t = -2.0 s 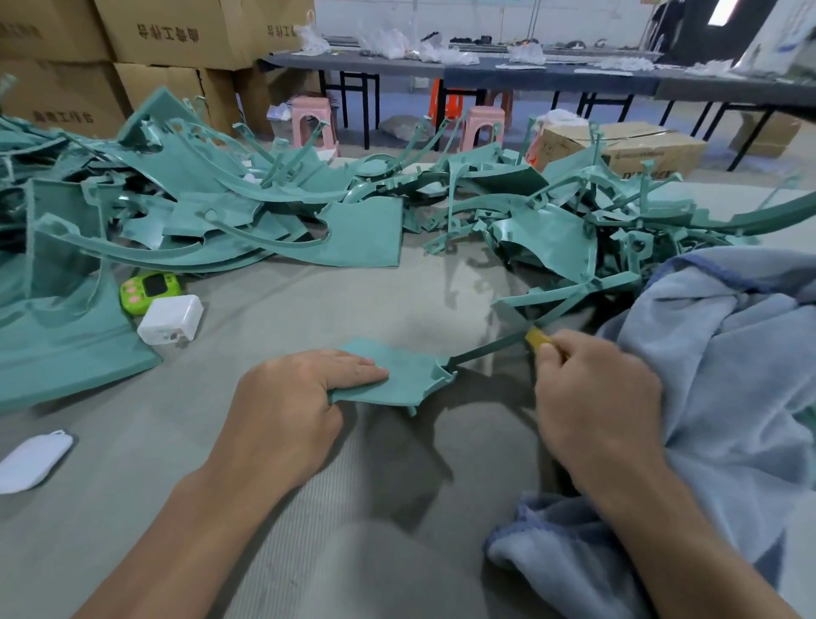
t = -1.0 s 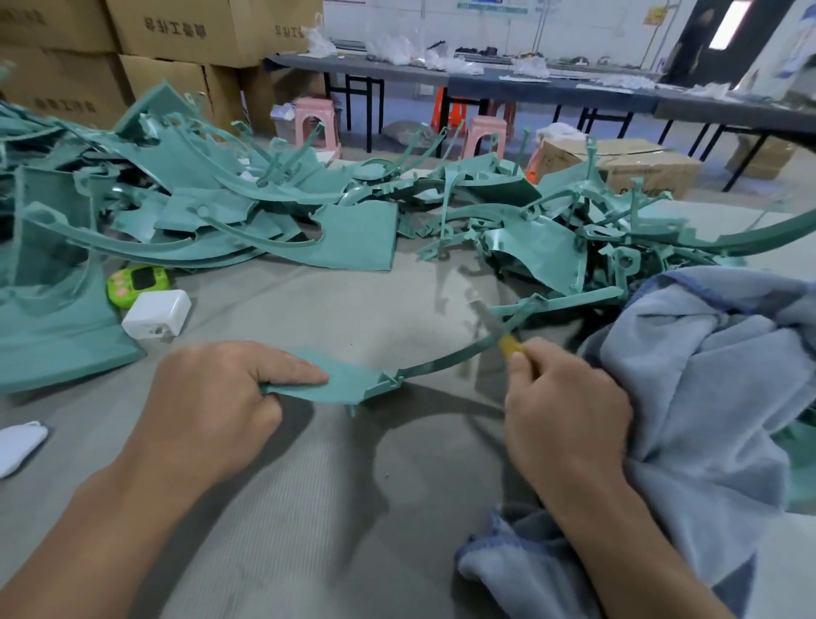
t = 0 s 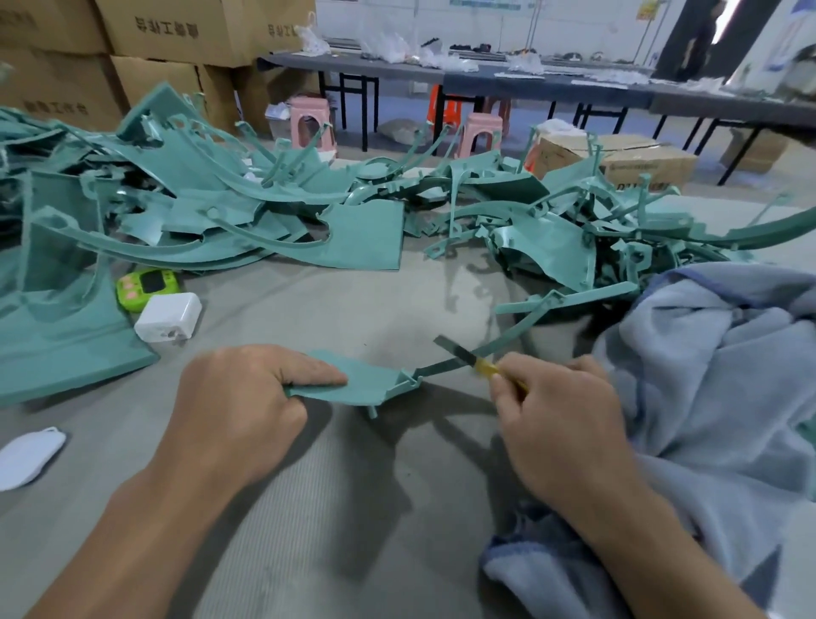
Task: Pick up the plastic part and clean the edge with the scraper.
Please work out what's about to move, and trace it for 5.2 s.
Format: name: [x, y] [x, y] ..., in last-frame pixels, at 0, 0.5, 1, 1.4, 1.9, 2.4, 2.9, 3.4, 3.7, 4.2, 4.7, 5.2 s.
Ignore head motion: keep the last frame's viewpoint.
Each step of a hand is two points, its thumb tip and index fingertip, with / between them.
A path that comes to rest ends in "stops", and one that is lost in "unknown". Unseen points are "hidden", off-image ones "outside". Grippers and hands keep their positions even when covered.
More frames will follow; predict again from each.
green plastic part with curved arm: [357, 380] [348, 327] [371, 385] [345, 384] [319, 383] [316, 395] [315, 388] [309, 391] [315, 379] [316, 382] [339, 379] [338, 380]
yellow-handled scraper: [481, 365] [535, 329] [476, 368] [485, 360] [499, 340] [534, 330] [445, 384] [517, 325] [476, 353] [485, 357] [371, 474] [479, 362]
left hand: [279, 404]/[340, 374] [315, 351]/[325, 321] [319, 327]/[344, 354] [302, 326]/[324, 352] [290, 330]/[318, 355] [295, 337]/[316, 362] [291, 332]/[309, 361] [291, 334]/[309, 359] [292, 333]/[311, 354] [289, 331]/[307, 357] [302, 337]/[313, 359] [300, 338]/[306, 356]
right hand: [505, 369]/[513, 406] [532, 352]/[515, 358] [481, 378]/[461, 393] [486, 369]/[475, 387] [496, 357]/[489, 385] [531, 346]/[519, 366] [456, 400]/[452, 426] [517, 343]/[530, 379] [484, 362]/[506, 396] [487, 377]/[500, 412] [395, 484]/[423, 498] [480, 381]/[490, 415]

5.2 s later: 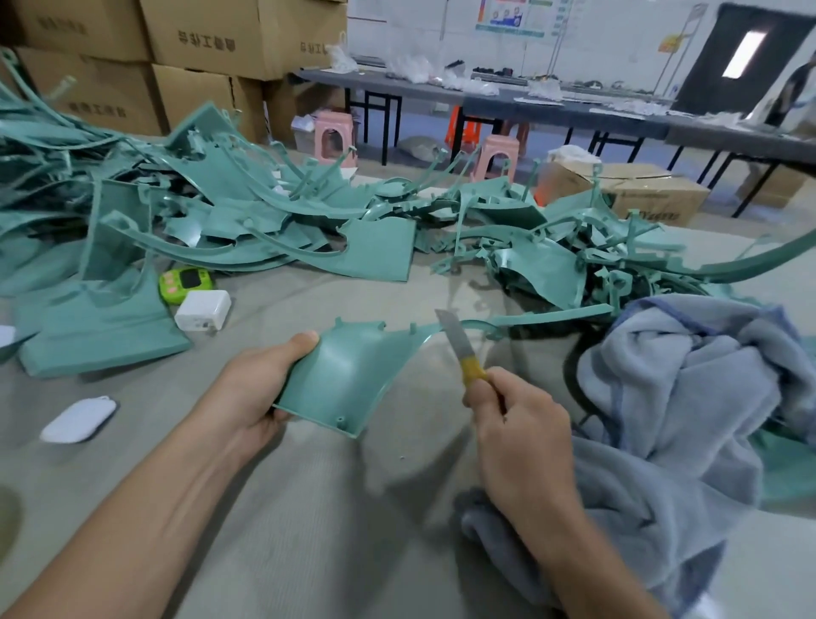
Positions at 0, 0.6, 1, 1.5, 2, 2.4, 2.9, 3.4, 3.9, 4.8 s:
green plastic part with curved arm: [347, 374] [362, 397] [347, 393] [356, 335] [399, 381] [392, 388] [409, 344] [403, 333] [403, 337] [413, 345]
yellow-handled scraper: [469, 364] [517, 353] [516, 349] [462, 368] [471, 362] [472, 359] [478, 361] [456, 378] [493, 362] [483, 381]
left hand: [317, 334]/[321, 351] [328, 327]/[333, 341] [302, 354]/[300, 358] [301, 346]/[286, 276] [351, 427]/[392, 351] [370, 393]/[386, 377] [381, 360]/[401, 338] [384, 344]/[396, 330] [371, 351]/[392, 330] [393, 358]/[404, 340]
right hand: [469, 380]/[475, 410] [515, 369]/[495, 390] [511, 363]/[488, 384] [452, 389]/[441, 409] [456, 379]/[443, 397] [464, 373]/[450, 392] [473, 375]/[453, 396] [463, 386]/[459, 412] [495, 369]/[495, 400] [509, 365]/[510, 370]

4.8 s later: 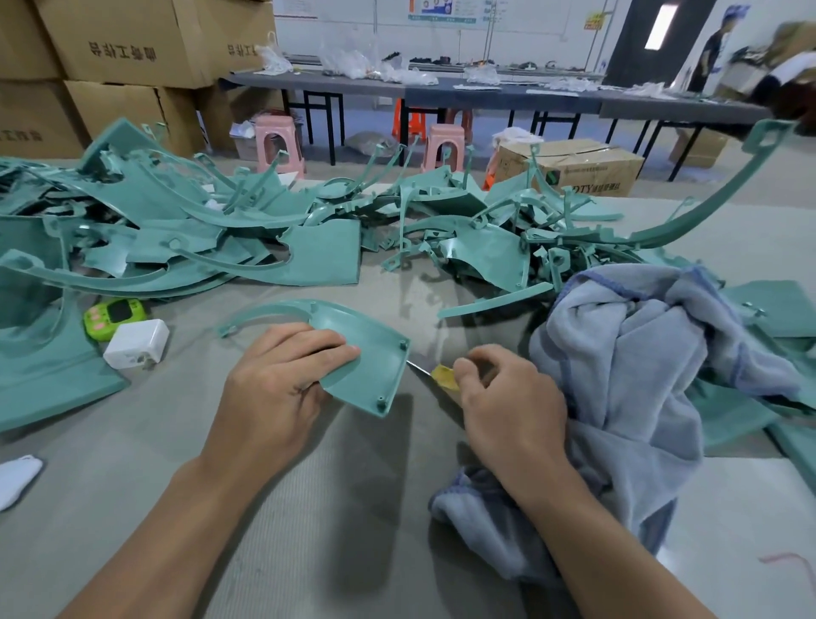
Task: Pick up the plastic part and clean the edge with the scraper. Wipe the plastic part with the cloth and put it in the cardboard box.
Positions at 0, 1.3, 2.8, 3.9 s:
green plastic part with curved arm: [361, 351] [363, 343] [327, 307] [313, 353]
yellow-handled scraper: [440, 375] [428, 365] hidden [434, 393]
blue-grey cloth: [625, 389] [625, 389] [542, 360] [585, 345]
left hand: [340, 368]/[351, 347] [338, 389]/[349, 298] [270, 319]/[304, 347] [255, 311]/[287, 350]
right hand: [461, 357]/[464, 361] [405, 425]/[361, 349] [282, 341]/[295, 364] [367, 242]/[383, 278]

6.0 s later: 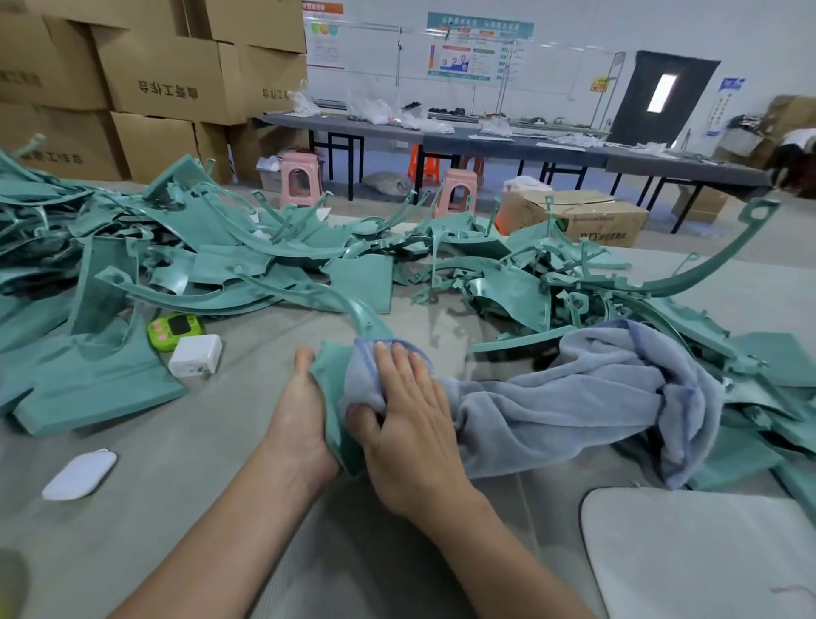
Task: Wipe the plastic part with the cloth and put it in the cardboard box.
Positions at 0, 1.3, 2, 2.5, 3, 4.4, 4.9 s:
green plastic part with curved arm: [337, 383] [401, 412] [360, 376] [352, 366] [360, 334] outside hidden
blue-grey cloth: [574, 402] [620, 376] [582, 394] [560, 408] [594, 428] stops
left hand: [334, 336]/[413, 357] [394, 393]/[395, 399] [365, 371]/[381, 376] [330, 348]/[349, 370] [370, 359]/[383, 373] outside unknown
right hand: [358, 398]/[381, 336] [412, 272]/[428, 294] [399, 395]/[394, 339] [365, 498]/[346, 491] [392, 403]/[382, 363] outside unknown

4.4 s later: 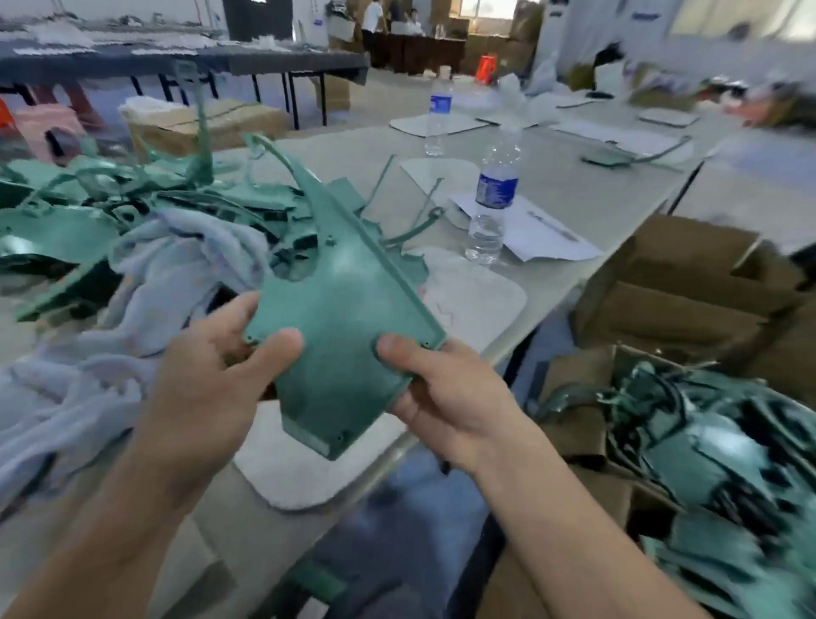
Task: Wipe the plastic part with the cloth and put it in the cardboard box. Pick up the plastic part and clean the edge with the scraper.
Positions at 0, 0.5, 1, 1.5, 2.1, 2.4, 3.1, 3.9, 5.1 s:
green plastic part with curved arm: [342, 338] [672, 616] outside hidden hidden hidden hidden hidden hidden
blue-grey cloth: [127, 332] [127, 332] [127, 332] [127, 332] [128, 312] [52, 374] [52, 374] [52, 374] [128, 296]
green plastic part with curved arm: [70, 291] [70, 291] [70, 291] [70, 291] [70, 291] outside outside outside outside
left hand: [305, 330]/[306, 282] [685, 574]/[695, 563] [684, 547]/[684, 523] [478, 360]/[502, 348] outside outside outside outside outside
right hand: [372, 346]/[356, 321] outside outside [451, 366]/[438, 363] outside [36, 311]/[27, 305] outside outside [149, 236]/[119, 214]

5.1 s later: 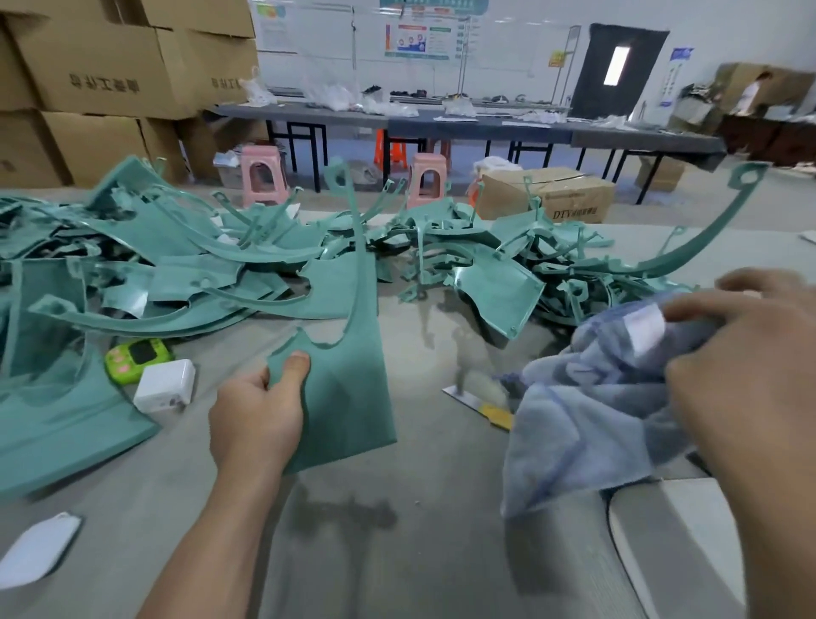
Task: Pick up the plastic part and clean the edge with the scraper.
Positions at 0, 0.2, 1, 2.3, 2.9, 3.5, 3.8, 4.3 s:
yellow-handled scraper: [490, 412] [490, 412] [497, 375] [480, 365] [459, 391] [447, 397] [468, 387] [512, 360]
blue-grey cloth: [612, 396] [644, 383] [641, 395] stops
green plastic part with curved arm: [342, 396] [347, 413] [358, 423] [375, 450] [367, 429] [353, 425] [390, 469] [429, 395]
left hand: [295, 349]/[283, 396] [307, 359]/[284, 414] [319, 360]/[306, 417] [356, 375]/[330, 434] [314, 360]/[314, 418] [303, 359]/[298, 412] [369, 388]/[340, 438] [393, 460]/[442, 387]
right hand: [683, 353]/[660, 319] [501, 413]/[464, 386] [503, 384]/[513, 394] [480, 385]/[467, 390] [441, 412]/[440, 428] [439, 429]/[433, 437] [454, 408]/[438, 413] [494, 378]/[480, 376]

